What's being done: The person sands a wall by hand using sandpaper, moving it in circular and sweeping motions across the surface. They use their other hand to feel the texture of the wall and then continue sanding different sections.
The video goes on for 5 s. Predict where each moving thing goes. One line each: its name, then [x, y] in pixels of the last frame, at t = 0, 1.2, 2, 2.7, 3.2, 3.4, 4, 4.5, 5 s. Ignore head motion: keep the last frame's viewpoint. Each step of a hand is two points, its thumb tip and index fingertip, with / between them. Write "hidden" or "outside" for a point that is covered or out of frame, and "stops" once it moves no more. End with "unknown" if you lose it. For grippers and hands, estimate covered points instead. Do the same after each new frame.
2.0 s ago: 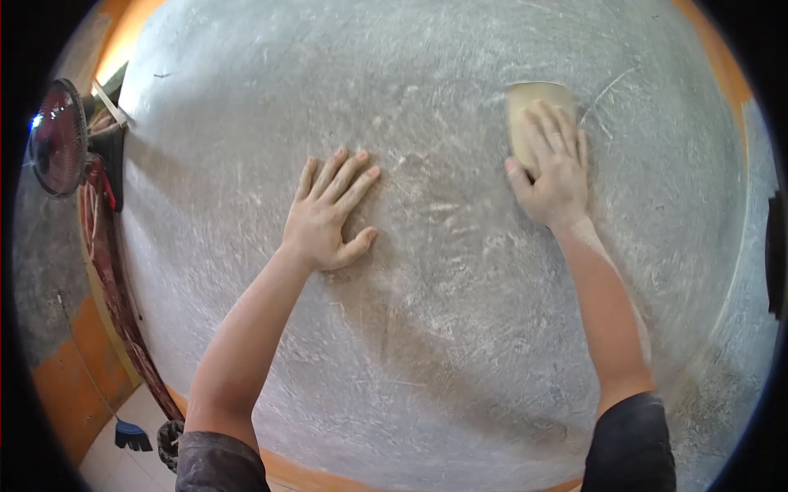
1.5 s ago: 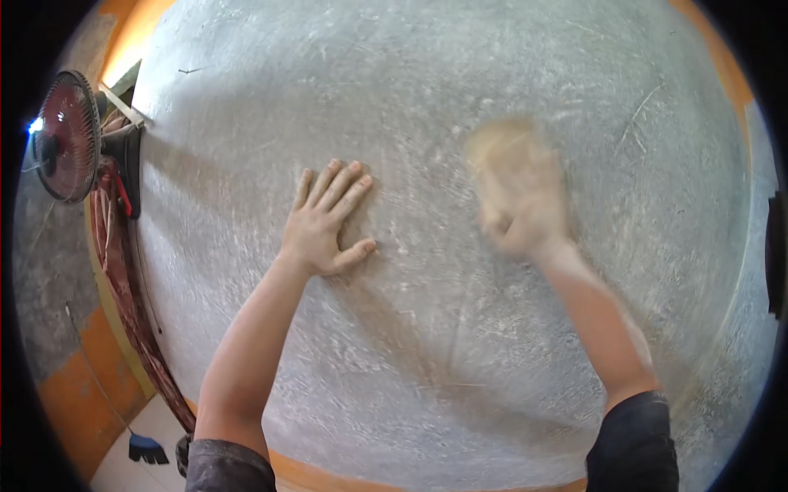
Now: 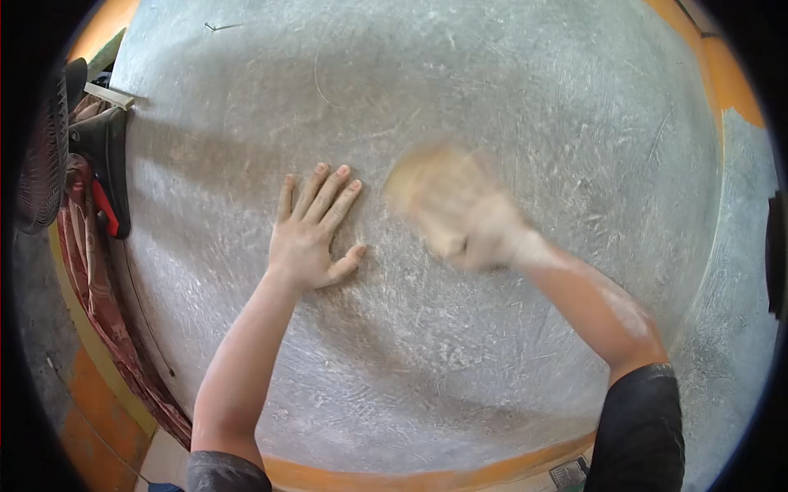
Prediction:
beige sandpaper sheet: [428, 191] [348, 230] [272, 279] [378, 241] [421, 282] [494, 219] [239, 304] [200, 243] [165, 146]
left hand: [359, 243]/[353, 182] [253, 280]/[248, 232] [230, 309]/[221, 269] [243, 308]/[234, 258] [314, 304]/[307, 251] [308, 313]/[303, 257] [206, 312]/[186, 273] [199, 316]/[177, 283] [189, 324]/[163, 298]
right hand: [448, 236]/[414, 191] [328, 285]/[340, 247] [284, 310]/[265, 264] [346, 283]/[359, 240] [414, 326]/[421, 279] [436, 254]/[462, 209] [258, 327]/[226, 304] [208, 270]/[187, 243] [166, 183]/[157, 149]

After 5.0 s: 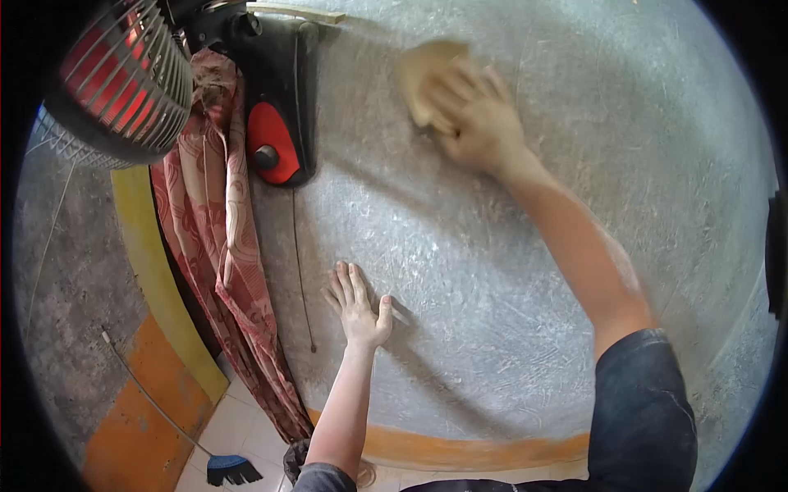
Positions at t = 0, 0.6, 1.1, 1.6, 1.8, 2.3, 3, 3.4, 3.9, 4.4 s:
beige sandpaper sheet: [438, 85] [550, 190] [644, 254] [703, 300] [657, 311] [681, 345] [682, 337] [716, 313] [703, 345] [690, 364]
left hand: [388, 295]/[349, 265] [470, 258]/[460, 205] [590, 249]/[613, 205] [636, 276]/[657, 245] [643, 293]/[661, 264] [638, 336]/[653, 307] [677, 338]/[689, 313] [696, 331]/[705, 309] [696, 352]/[706, 336] [678, 378]/[689, 360]
right hand: [429, 127]/[418, 83] [544, 225]/[543, 181] [632, 278]/[649, 241] [676, 293]/[691, 287] [640, 329]/[660, 301] [658, 337]/[670, 331] [663, 349]/[679, 331] [701, 318]/[713, 308] [693, 346]/[700, 342] [680, 363]/[689, 361]

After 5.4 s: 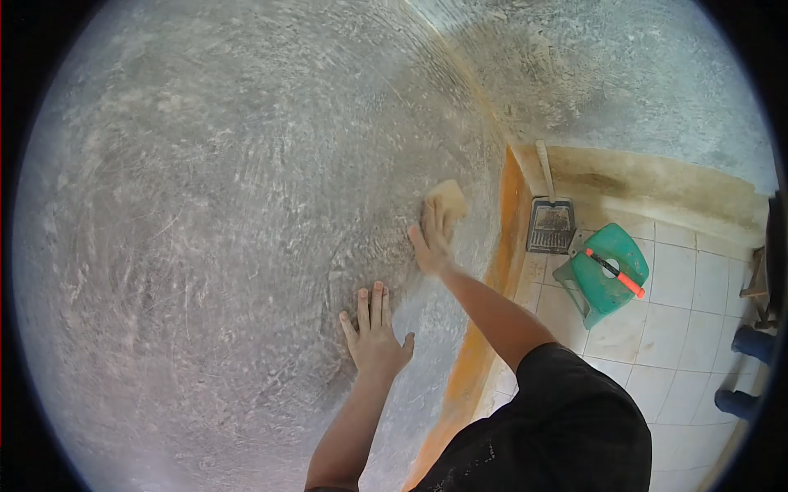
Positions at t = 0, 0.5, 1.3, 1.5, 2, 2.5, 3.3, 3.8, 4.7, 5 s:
beige sandpaper sheet: [442, 210] [407, 202] [461, 162] [435, 131] [478, 143] [484, 125] [465, 91] [435, 54] [410, 39] [413, 40]
left hand: [410, 336]/[381, 289] [419, 358]/[387, 314] [444, 281]/[407, 236] [452, 238]/[414, 195] [471, 203]/[436, 168] [476, 198]/[442, 164] [456, 158]/[415, 116] unknown
right hand: [409, 227]/[427, 202] [375, 234]/[395, 199] [441, 163]/[447, 152] [423, 167]/[427, 140] [461, 153]/[467, 139] [468, 120]/[477, 115] [435, 99]/[448, 88] [405, 70]/[415, 56] [389, 72]/[396, 50] [386, 71]/[395, 50]

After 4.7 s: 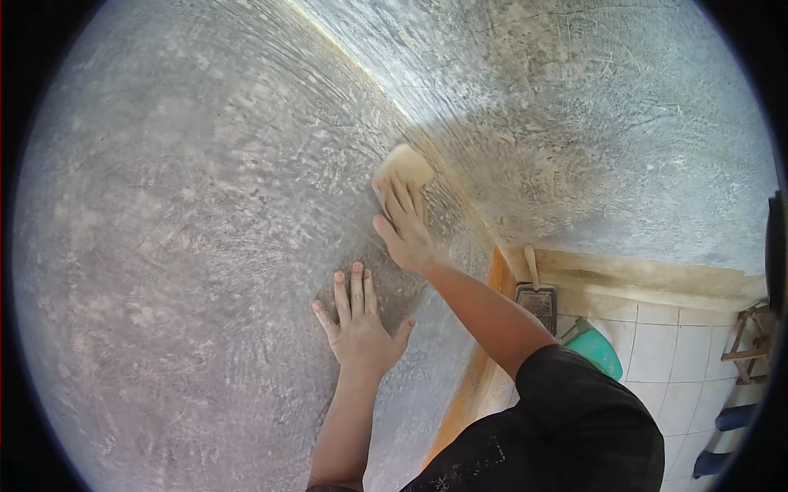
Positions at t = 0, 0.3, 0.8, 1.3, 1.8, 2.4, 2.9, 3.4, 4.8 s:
beige sandpaper sheet: [401, 176] [404, 178] [384, 207] [370, 229] [344, 252] [337, 313] [310, 392] [285, 465] [271, 471]
right hand: [374, 224]/[384, 186] [371, 222]/[383, 187] [364, 263]/[367, 221] [355, 293]/[355, 243] [333, 318]/[325, 269] [336, 354]/[316, 332] [315, 422]/[294, 398] [301, 485]/[274, 464] outside/[266, 471]

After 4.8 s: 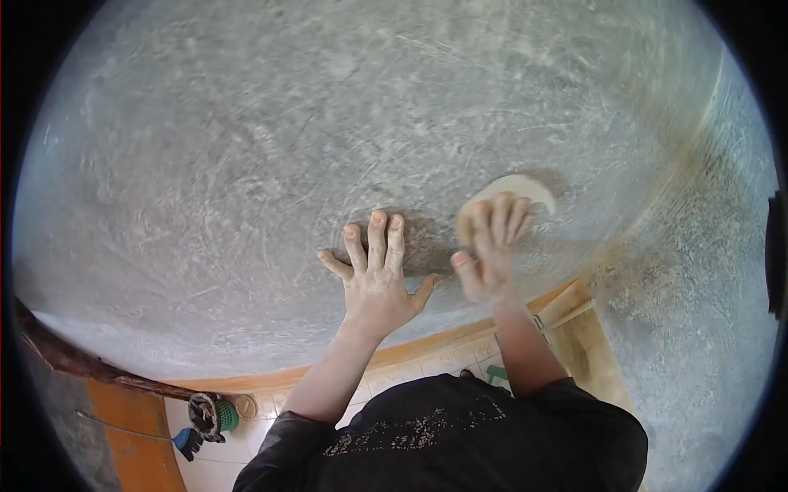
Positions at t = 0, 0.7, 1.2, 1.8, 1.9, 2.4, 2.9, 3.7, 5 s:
beige sandpaper sheet: [502, 209] [393, 124] [350, 184] [356, 261] [392, 285] [418, 276] [399, 267] [175, 308] [153, 316]
left hand: [429, 279]/[393, 217] [329, 274]/[239, 231] [308, 304]/[232, 272] [318, 300]/[243, 279] [318, 298]/[240, 279] [316, 296]/[234, 281] [279, 317]/[211, 294] [212, 343]/[158, 325] [152, 380]/[123, 347]
right hand: [455, 260]/[479, 202] [331, 224]/[353, 131] [293, 268]/[315, 195] [324, 311]/[343, 256] [357, 318]/[379, 273] [374, 312]/[403, 262] [343, 304]/[382, 253] [172, 342]/[161, 305] [162, 352]/[145, 316]

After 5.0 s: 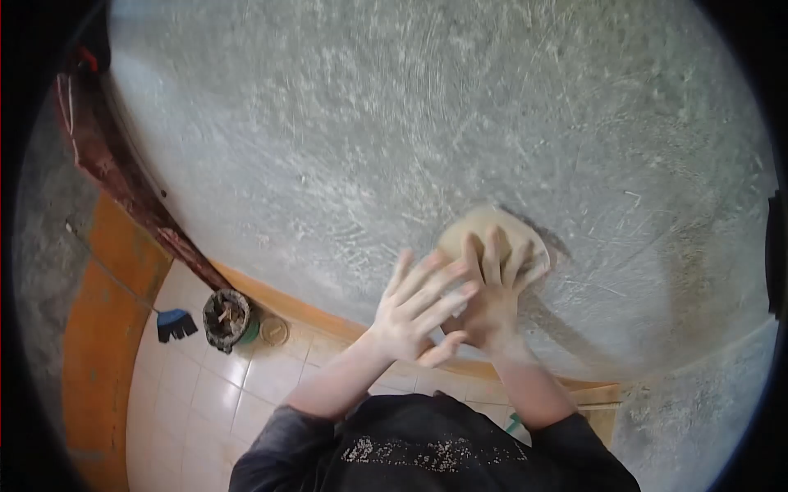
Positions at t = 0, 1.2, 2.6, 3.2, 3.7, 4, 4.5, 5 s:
beige sandpaper sheet: [491, 252] [272, 189] [261, 205] [246, 197] [246, 185] [275, 238] [272, 243] [264, 233]
left hand: [464, 344]/[466, 277] [299, 189]/[253, 180] [274, 203]/[242, 187] [270, 192]/[222, 179] [271, 190]/[242, 157] [289, 239]/[264, 223] [277, 238]/[254, 228] [277, 226]/[247, 219]
right hand: [436, 294]/[466, 239] [443, 321]/[401, 271] [365, 311]/[346, 267] [358, 301]/[342, 258] [374, 275]/[336, 231] [409, 239]/[348, 200] [399, 237]/[336, 204] [410, 232]/[338, 198]

